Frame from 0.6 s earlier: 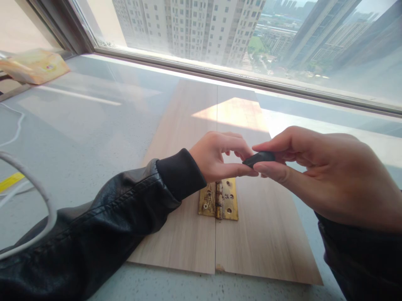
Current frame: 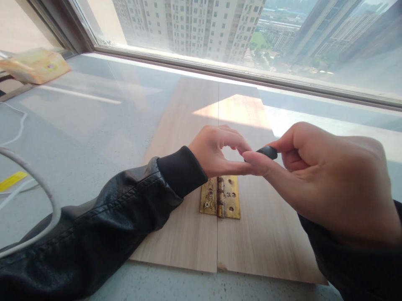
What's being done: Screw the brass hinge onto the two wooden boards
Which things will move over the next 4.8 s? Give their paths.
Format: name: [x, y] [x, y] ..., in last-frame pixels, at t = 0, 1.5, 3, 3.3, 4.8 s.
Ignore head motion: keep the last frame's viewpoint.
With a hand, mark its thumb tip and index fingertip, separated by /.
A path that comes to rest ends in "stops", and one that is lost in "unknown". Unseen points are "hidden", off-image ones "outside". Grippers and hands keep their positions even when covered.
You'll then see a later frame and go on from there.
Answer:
left hand: [265, 175]/[254, 165] [264, 170]/[253, 167] [269, 165]/[242, 165] [265, 168]/[249, 167] [264, 171]/[257, 164]
right hand: [251, 156]/[279, 162] [256, 159]/[276, 158] [253, 156]/[262, 152] unknown

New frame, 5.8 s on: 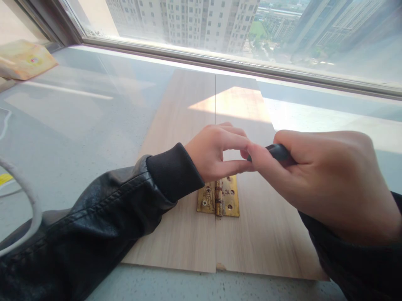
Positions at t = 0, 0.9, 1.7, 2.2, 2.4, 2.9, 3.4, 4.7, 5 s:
black-handled screwdriver: [271, 154] [266, 153] [264, 152] [266, 152] [261, 150] [258, 147] [262, 144] [261, 146] [262, 149]
left hand: [260, 165]/[251, 165] [260, 167]/[258, 167] [255, 165]/[253, 162] [254, 165]/[256, 161] [255, 164]/[250, 161] [260, 164]/[254, 161] [260, 164]/[253, 155] [257, 164]/[256, 165] [260, 165]/[259, 163]
right hand: [255, 148]/[307, 172] [251, 153]/[287, 170] [247, 155]/[284, 168] [250, 147]/[285, 171] [245, 152]/[283, 168] [256, 156]/[263, 155] [263, 154]/[270, 153] [250, 150]/[280, 164] [261, 154]/[264, 153]

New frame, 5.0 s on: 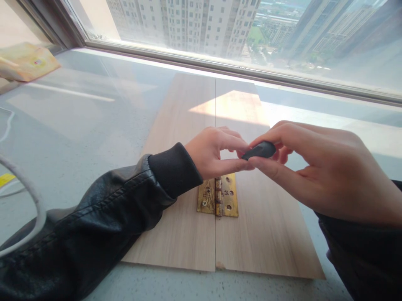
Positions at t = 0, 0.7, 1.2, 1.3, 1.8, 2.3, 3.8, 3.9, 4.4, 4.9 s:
black-handled screwdriver: [258, 151] [257, 149] [264, 153] [264, 155] [269, 157] [262, 153] stops
left hand: [257, 167]/[256, 165] [253, 165]/[249, 161] [257, 168]/[260, 171] [259, 169]/[263, 171] [258, 170]/[261, 174] [257, 167]/[254, 165] [254, 166]/[258, 166] [254, 164]/[255, 161] [252, 165]/[257, 169] [259, 171]/[256, 164]
right hand: [257, 157]/[260, 155] [250, 153]/[285, 168] [249, 157]/[287, 173] [250, 162]/[274, 167] [253, 154]/[288, 174] [244, 155]/[272, 169] [241, 154]/[270, 165] [241, 154]/[270, 164] [243, 153]/[282, 174] [247, 155]/[267, 161]

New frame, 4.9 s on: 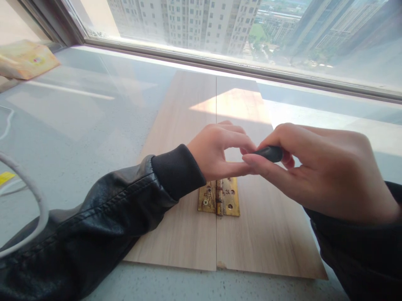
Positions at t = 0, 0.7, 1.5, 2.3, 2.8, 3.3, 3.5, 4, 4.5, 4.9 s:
black-handled screwdriver: [266, 154] [273, 167] [284, 152] [289, 168] [285, 168] stops
left hand: [262, 171]/[258, 164] [258, 170]/[261, 173] [216, 133]/[216, 122] [231, 161]/[236, 162] [235, 174]/[236, 177] [240, 178]/[240, 181] [239, 179]/[246, 174] [240, 177]/[244, 173] [245, 179]/[227, 178] [243, 187]/[233, 175]
right hand: [250, 155]/[270, 161] [253, 152]/[276, 169] [276, 138]/[283, 153] [278, 152]/[281, 167] [271, 154]/[277, 170] stops

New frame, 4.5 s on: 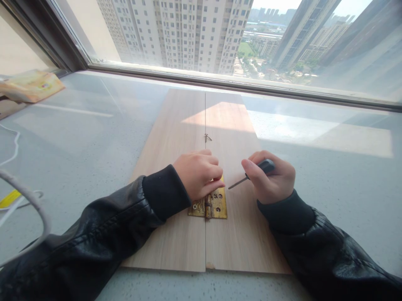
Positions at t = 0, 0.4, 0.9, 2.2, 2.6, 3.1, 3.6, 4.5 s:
black-handled screwdriver: [256, 171] [257, 172] [255, 171] [249, 167] [249, 167] [247, 168] [247, 166] [248, 172]
left hand: [226, 182]/[212, 183] [225, 190]/[217, 180] [223, 183]/[217, 182] [225, 183]/[217, 187] [227, 188]/[218, 182] [224, 183]/[220, 183] [225, 184]/[219, 183] [213, 176]/[218, 178]
right hand: [243, 160]/[251, 174] [244, 160]/[252, 174] [242, 160]/[251, 174] [239, 152]/[246, 168] [238, 154]/[247, 169] [237, 154]/[247, 169] [237, 153]/[246, 169] [228, 164]/[242, 174]

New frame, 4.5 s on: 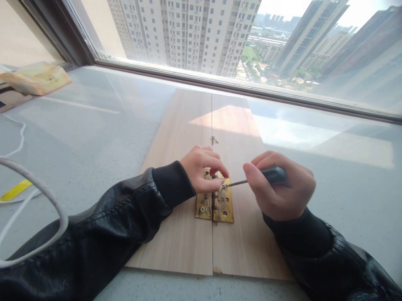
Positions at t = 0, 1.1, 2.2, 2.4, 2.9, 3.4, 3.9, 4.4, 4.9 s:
black-handled screwdriver: [261, 178] [253, 183] [238, 174] [237, 171] [233, 172] [235, 173] [236, 170] [235, 179] [226, 187]
left hand: [223, 180]/[227, 182] [235, 187]/[228, 186] [242, 190]/[245, 180] [241, 192]/[241, 172] [239, 187]/[240, 177] [251, 192]/[235, 177] [242, 190]/[234, 173] [235, 192]/[237, 185] [230, 199]/[231, 190]
right hand: [240, 169]/[254, 180] [223, 180]/[255, 189] [241, 183]/[230, 168] [236, 178]/[238, 172] [238, 178]/[227, 169] [231, 180]/[244, 173] [223, 170]/[255, 178] [233, 188]/[225, 179] [223, 196]/[213, 187]

